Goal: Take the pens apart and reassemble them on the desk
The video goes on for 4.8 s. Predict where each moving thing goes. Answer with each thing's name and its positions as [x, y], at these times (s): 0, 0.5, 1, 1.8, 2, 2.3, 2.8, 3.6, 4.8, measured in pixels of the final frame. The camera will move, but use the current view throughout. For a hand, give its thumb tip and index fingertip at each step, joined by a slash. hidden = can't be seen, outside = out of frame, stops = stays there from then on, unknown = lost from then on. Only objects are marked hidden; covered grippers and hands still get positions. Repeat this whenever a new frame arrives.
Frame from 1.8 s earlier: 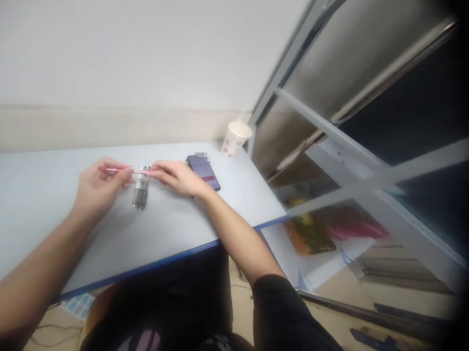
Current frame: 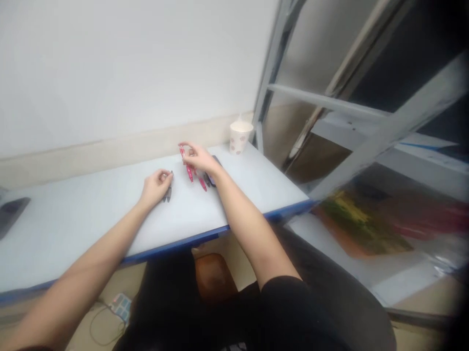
red pen: [187, 164] [188, 165] [185, 170] [181, 178] [182, 178] [186, 176] [189, 176] [193, 174] [190, 180]
black gel pen: [165, 197] [165, 197] [165, 197] [168, 186] [168, 187] [170, 185] [165, 179] [149, 174] [148, 178]
left hand: [172, 177]/[171, 179] [169, 179]/[169, 181] [163, 176]/[163, 179] [174, 182]/[168, 185] [177, 184]/[170, 187] [175, 185]/[170, 191] [166, 175]/[166, 185] [152, 174]/[145, 167] [148, 176]/[136, 165]

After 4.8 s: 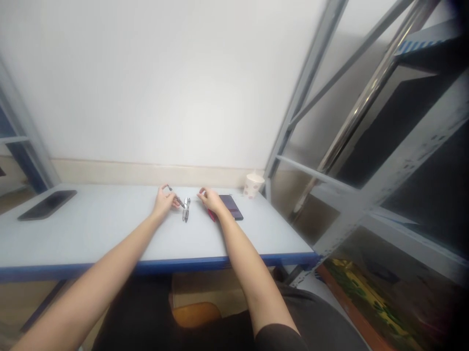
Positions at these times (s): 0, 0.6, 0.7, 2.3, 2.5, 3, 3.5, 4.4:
black gel pen: [176, 197] [179, 199] [179, 200] [181, 199] [183, 196] [196, 198] stops
left hand: [176, 196]/[168, 185] [178, 197]/[170, 188] [178, 197]/[170, 188] [178, 193]/[170, 186] [180, 191]/[173, 187] [189, 199]/[187, 205] [188, 200]/[184, 210] [190, 200]/[185, 209]
right hand: [198, 194]/[198, 195] [201, 204]/[205, 202] [205, 203]/[206, 203] unknown

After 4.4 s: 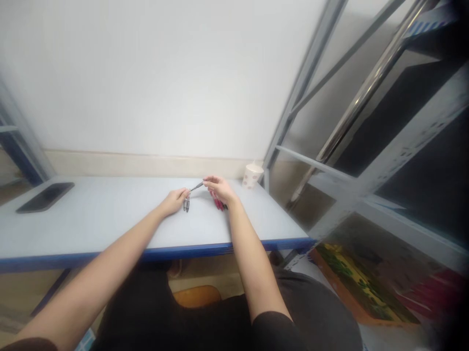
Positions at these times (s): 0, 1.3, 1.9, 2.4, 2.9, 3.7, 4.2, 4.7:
left hand: [190, 190]/[186, 200] [192, 190]/[189, 192] [193, 190]/[191, 194] [195, 196]/[196, 195] [194, 197]/[196, 194] [194, 197]/[196, 198] [195, 198]/[195, 201] [190, 190]/[192, 191]
right hand: [202, 184]/[204, 181] [211, 170]/[213, 169] [204, 181]/[207, 179] [204, 186]/[210, 189] [201, 188]/[208, 196] [199, 193]/[204, 198] [198, 192]/[204, 200] [198, 184]/[196, 188]

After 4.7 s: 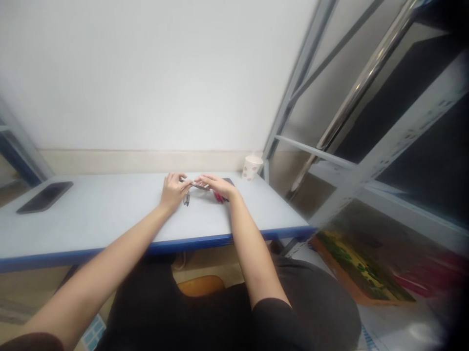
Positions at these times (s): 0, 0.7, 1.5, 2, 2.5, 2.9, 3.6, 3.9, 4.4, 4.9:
black gel pen: [195, 184] [191, 187] [210, 187] [209, 185] [203, 186] [204, 190] [207, 185] [210, 189] stops
black gel pen: [185, 199] [185, 199] [186, 194] [190, 194] [188, 190] [189, 194] [186, 188] [183, 181] [179, 180] [182, 183]
left hand: [191, 184]/[192, 185] [189, 187]/[194, 184] [192, 192]/[187, 191] [192, 197]/[186, 200] [188, 194]/[185, 201] [189, 197]/[185, 203] [187, 189]/[183, 195] [185, 183]/[183, 189] [182, 182]/[170, 173] [186, 185]/[170, 172]
right hand: [198, 177]/[196, 182] [192, 181]/[192, 177] [207, 175]/[207, 171] [207, 171]/[205, 168] [199, 176]/[197, 173] [200, 177]/[199, 176] [204, 172]/[202, 170] [206, 173]/[204, 173] [201, 177]/[200, 177] [203, 177]/[201, 177]

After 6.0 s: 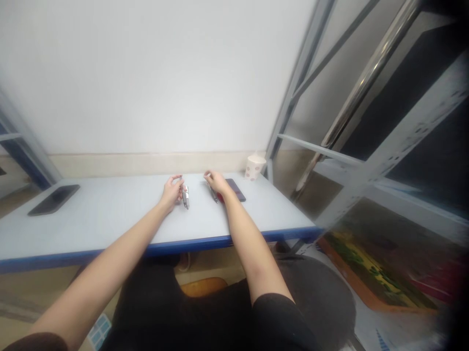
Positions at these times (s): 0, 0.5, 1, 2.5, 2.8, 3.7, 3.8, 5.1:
black gel pen: [182, 191] [182, 192] [182, 190] [196, 182] [195, 187] stops
left hand: [185, 179]/[182, 177] [186, 180]/[182, 177] [181, 179]/[178, 177] [187, 182]/[186, 185] [189, 185]/[186, 198] [186, 185]/[184, 198] [188, 186]/[184, 199] [190, 190]/[187, 196]
right hand: [205, 176]/[203, 177] [204, 180]/[202, 178] [211, 181]/[208, 182] [199, 170]/[206, 186] [192, 182]/[201, 192] [194, 192]/[194, 190] [195, 192]/[195, 192] [195, 192]/[196, 187]

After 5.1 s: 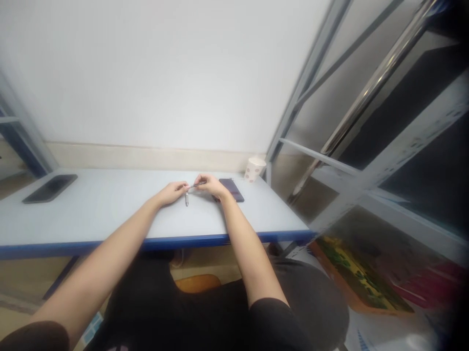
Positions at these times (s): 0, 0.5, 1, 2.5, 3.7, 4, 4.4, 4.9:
black gel pen: [194, 185] [195, 183] [199, 175] [201, 175] [194, 183] stops
left hand: [190, 187]/[186, 193] [190, 183]/[185, 195] [191, 187]/[195, 180] [189, 187]/[193, 184] stops
right hand: [195, 189]/[196, 185] [196, 187]/[198, 182] [200, 175]/[201, 172] [203, 172]/[203, 171] [193, 183]/[197, 187] [191, 187]/[195, 189] [191, 179]/[201, 194] [195, 179]/[203, 188]

